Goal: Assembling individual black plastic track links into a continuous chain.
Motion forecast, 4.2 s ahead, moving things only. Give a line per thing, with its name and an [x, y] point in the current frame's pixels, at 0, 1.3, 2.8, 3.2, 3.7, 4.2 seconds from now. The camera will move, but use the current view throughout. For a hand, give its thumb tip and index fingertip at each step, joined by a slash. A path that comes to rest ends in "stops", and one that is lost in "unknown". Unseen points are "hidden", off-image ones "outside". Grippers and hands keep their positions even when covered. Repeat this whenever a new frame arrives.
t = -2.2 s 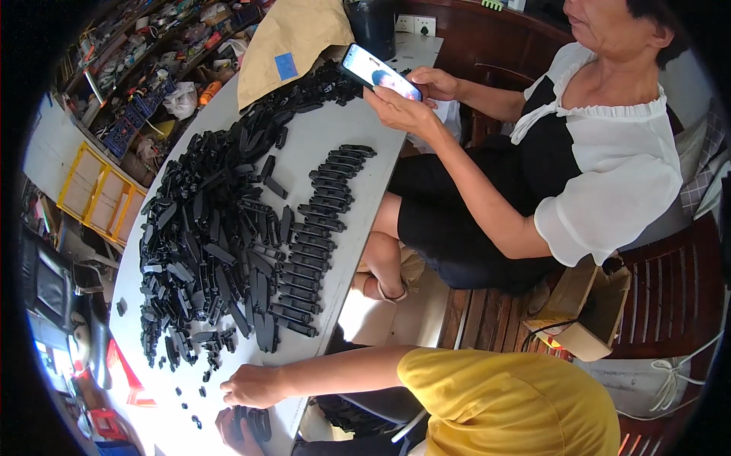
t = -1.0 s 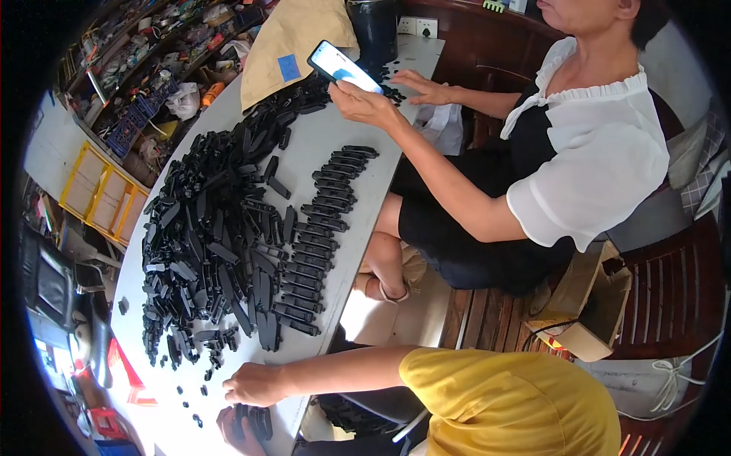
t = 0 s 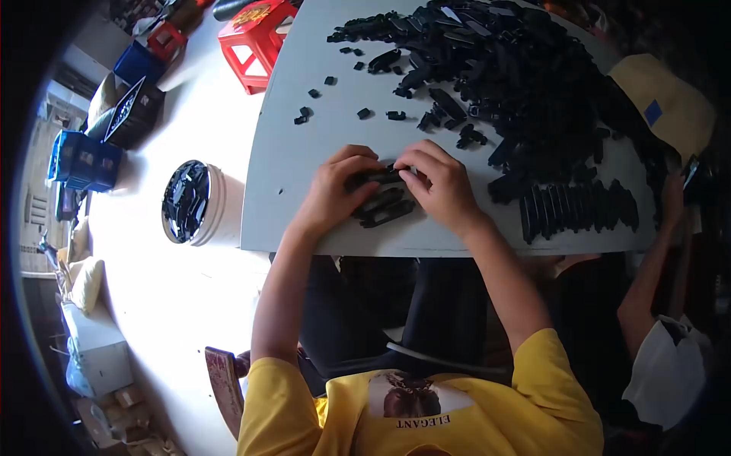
bunch of three black track links: [382, 197] [356, 198] [347, 185] [350, 187] [353, 193] [384, 194]
left hand: [372, 188]/[379, 166] [359, 180]/[369, 164] [349, 170]/[358, 157] [351, 173]/[357, 159] [356, 175]/[356, 164] [396, 226]/[398, 161]
right hand: [406, 171]/[404, 165] [386, 186]/[388, 183] [380, 176]/[383, 174] [386, 178]/[385, 178] [395, 179]/[392, 180] [426, 175]/[412, 165]

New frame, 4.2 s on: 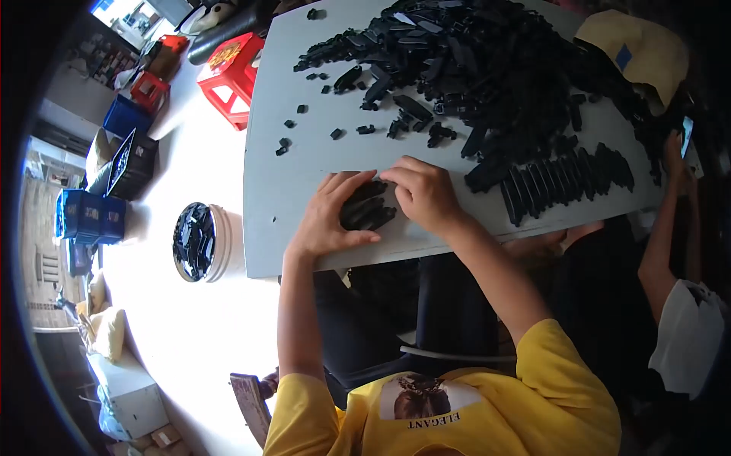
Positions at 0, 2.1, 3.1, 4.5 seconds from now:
black plastic track link: [377, 89] [377, 89] [377, 87] [361, 120]
left hand: [381, 235]/[372, 174] [371, 221]/[369, 173] [360, 102]/[354, 81] [347, 120]/[359, 114]
right hand: [402, 181]/[386, 175] [399, 195]/[394, 198] [353, 140]/[361, 139] [376, 121]/[369, 113]

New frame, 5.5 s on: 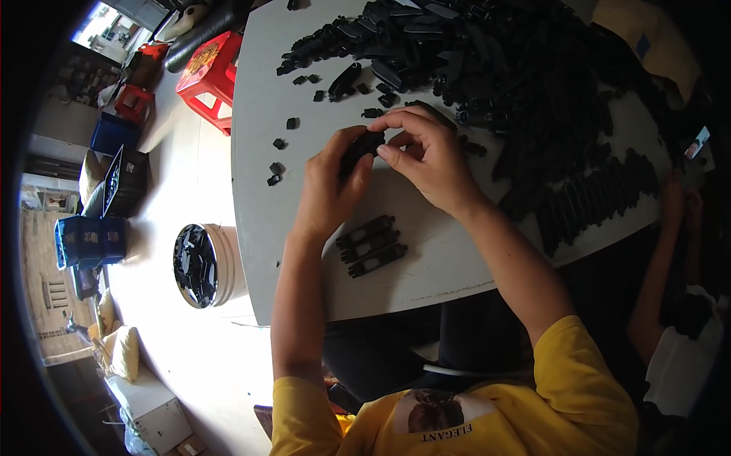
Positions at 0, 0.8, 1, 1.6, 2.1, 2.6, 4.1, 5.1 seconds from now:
black plastic track link: [361, 149] [356, 163] [351, 170] [349, 171] [351, 170] [338, 187] [351, 209] [351, 209]
black plastic track link: [432, 112] [432, 112] [432, 112] [432, 112] [432, 112] [432, 112] hidden [353, 149]
left hand: [365, 159]/[363, 132] [332, 149]/[334, 158] [335, 150]/[333, 156] [326, 144]/[325, 162] [337, 175]/[338, 161] [316, 195]/[321, 179] [329, 171]/[331, 171] [334, 160]/[329, 147]
right hand: [385, 148]/[373, 129] [360, 177]/[356, 163] [357, 178]/[355, 170] [352, 177]/[349, 167] [354, 166]/[361, 164] [385, 141]/[387, 133] [391, 143]/[395, 128] [363, 148]/[362, 134]

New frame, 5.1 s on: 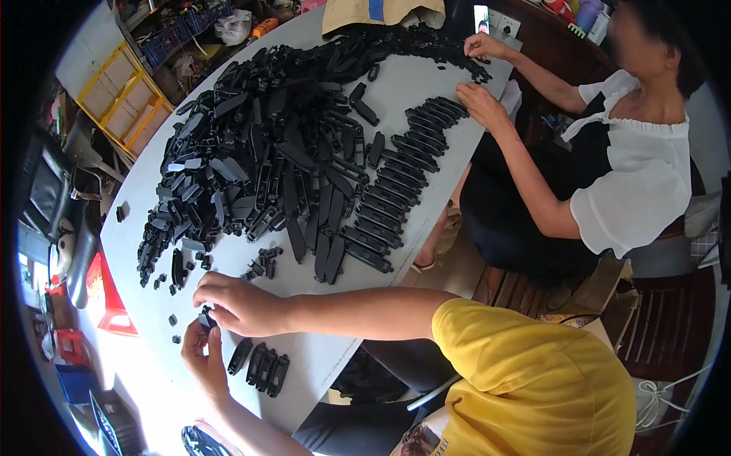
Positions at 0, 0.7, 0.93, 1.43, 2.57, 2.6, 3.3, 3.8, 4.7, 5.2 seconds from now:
black plastic track link: [207, 319] [195, 326] [194, 320] [211, 313] [207, 331] [207, 331] [208, 332] [212, 332] [214, 336] [218, 336]
left hand: [211, 329]/[203, 321] [208, 320]/[195, 321] [202, 319]/[189, 318] [218, 318]/[203, 311] [214, 325]/[201, 315] [214, 325]/[201, 314] [214, 328]/[204, 314] [212, 326]/[208, 314] [193, 331]/[201, 324] [196, 330]/[205, 329]
right hand: [212, 313]/[202, 307] [237, 280]/[231, 276] [231, 261]/[224, 260] [249, 295]/[237, 294] [216, 318]/[213, 313] [216, 319]/[213, 314] [217, 321]/[214, 320] [218, 319]/[217, 314] [222, 340]/[223, 331] [227, 339]/[229, 335]

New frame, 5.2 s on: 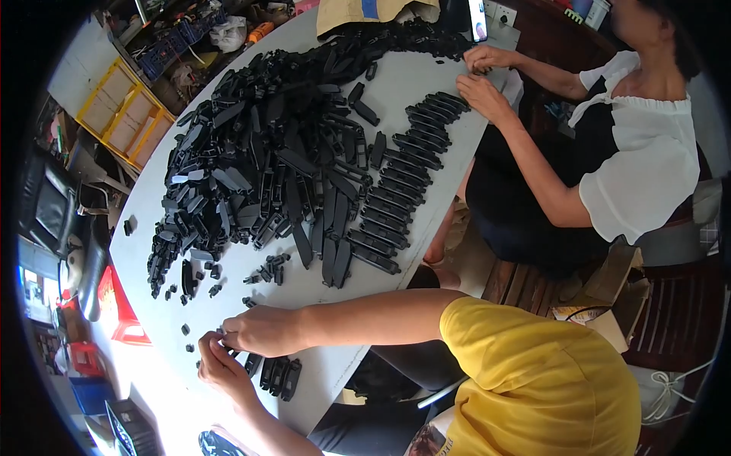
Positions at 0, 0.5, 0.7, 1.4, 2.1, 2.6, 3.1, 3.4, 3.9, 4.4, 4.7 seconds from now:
black plastic track link: [230, 343] [235, 329] [234, 344] [250, 359] stops
black plastic track link: [187, 277] [187, 277] [187, 277] [187, 277] [188, 326] [207, 324] [208, 341] [207, 343] [214, 332] [217, 343] [218, 342]
left hand: [208, 339]/[217, 337] [206, 325]/[213, 314] [179, 342]/[192, 332] [195, 328]/[205, 333] [192, 329]/[165, 323] [203, 331]/[197, 315] [214, 335]/[206, 321] [213, 333]/[207, 324] [187, 336]/[213, 321] [182, 337]/[219, 325] [187, 333]/[205, 319]
right hand: [239, 346]/[241, 341] [245, 328]/[235, 326] [246, 325]/[239, 323] [215, 279]/[210, 276] [183, 317]/[185, 310] [215, 305]/[208, 300] [209, 320]/[204, 319] [213, 324]/[208, 326] [216, 315]/[205, 314] [224, 328]/[214, 331] [226, 332]/[216, 333]

